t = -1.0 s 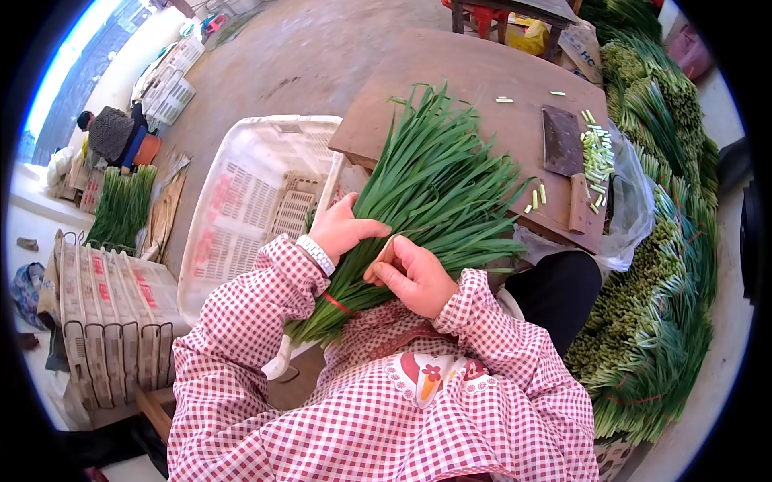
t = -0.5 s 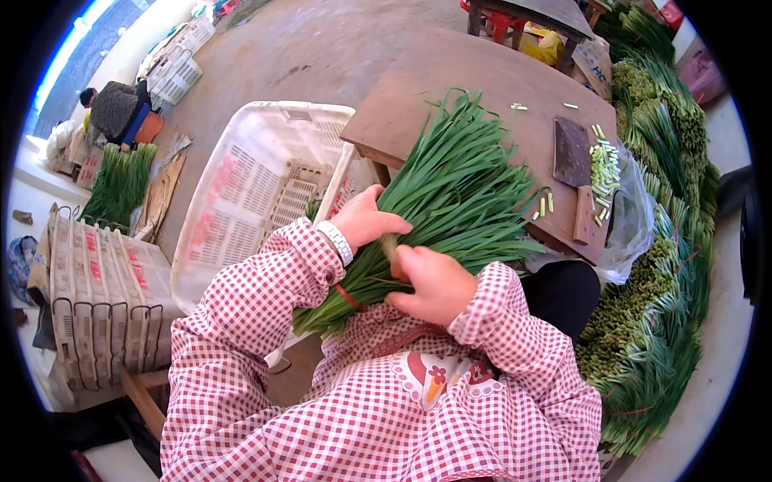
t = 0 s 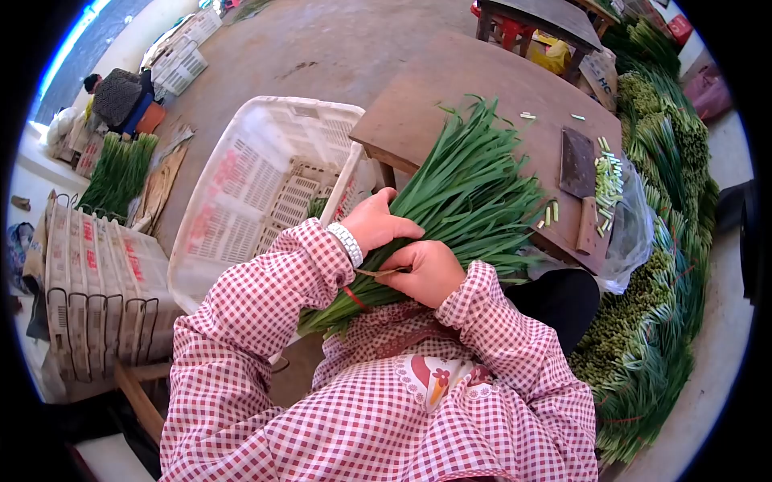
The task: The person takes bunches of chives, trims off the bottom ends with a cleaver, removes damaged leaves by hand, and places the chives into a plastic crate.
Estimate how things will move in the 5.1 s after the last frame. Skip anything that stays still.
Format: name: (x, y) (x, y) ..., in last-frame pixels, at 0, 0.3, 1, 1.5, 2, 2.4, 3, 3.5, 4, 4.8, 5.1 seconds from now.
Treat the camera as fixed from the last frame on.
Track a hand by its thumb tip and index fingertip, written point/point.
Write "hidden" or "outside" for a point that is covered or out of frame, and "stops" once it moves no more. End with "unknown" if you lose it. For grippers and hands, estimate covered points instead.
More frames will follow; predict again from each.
bunch of chives tied with red band: (434, 214) (435, 217) (441, 217) (427, 214) (459, 253) (465, 244) (404, 234) (398, 236) (415, 240) (400, 233) (400, 234)
withered brown chive leaf: (380, 272) (387, 270) (670, 231) hidden hidden hidden hidden hidden hidden hidden hidden
left hand: (416, 232)/(397, 201) (424, 235)/(406, 207) (404, 235)/(393, 195) (375, 229)/(381, 210) (415, 353)/(435, 290) (423, 279)/(429, 188) (361, 223)/(368, 202) (350, 228)/(362, 206) (382, 251)/(393, 228) (351, 243)/(367, 219) (357, 238)/(370, 219)
right hand: (385, 279)/(384, 272) (395, 273)/(393, 267) (658, 244)/(660, 240) (644, 233)/(634, 225) (443, 320)/(418, 291) (485, 292)/(468, 252) (465, 248)/(462, 226) (528, 239)/(518, 223) (501, 221)/(489, 196) (483, 213)/(476, 200) (491, 192)/(488, 191)

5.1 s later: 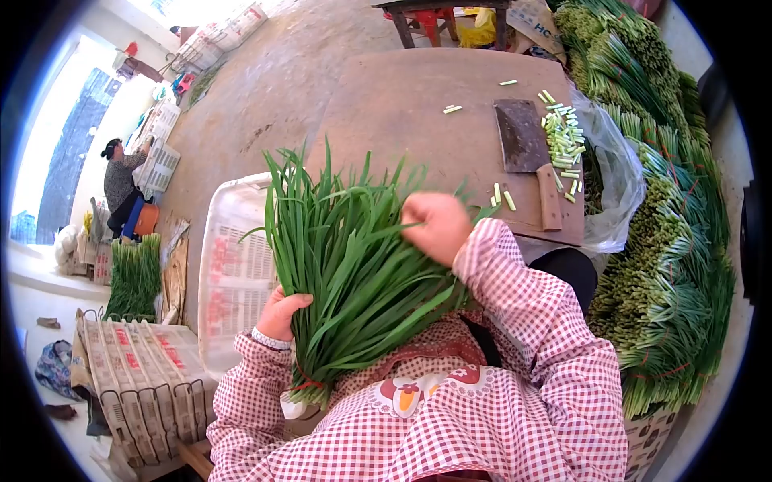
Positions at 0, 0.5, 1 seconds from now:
bunch of chives tied with red band: (346, 283) (271, 199) (399, 192)
left hand: (308, 300)/(315, 279) (217, 190)/(235, 177) (348, 252)/(358, 248)
right hand: (409, 218)/(409, 216) (417, 296)/(400, 269) (459, 252)/(418, 251)

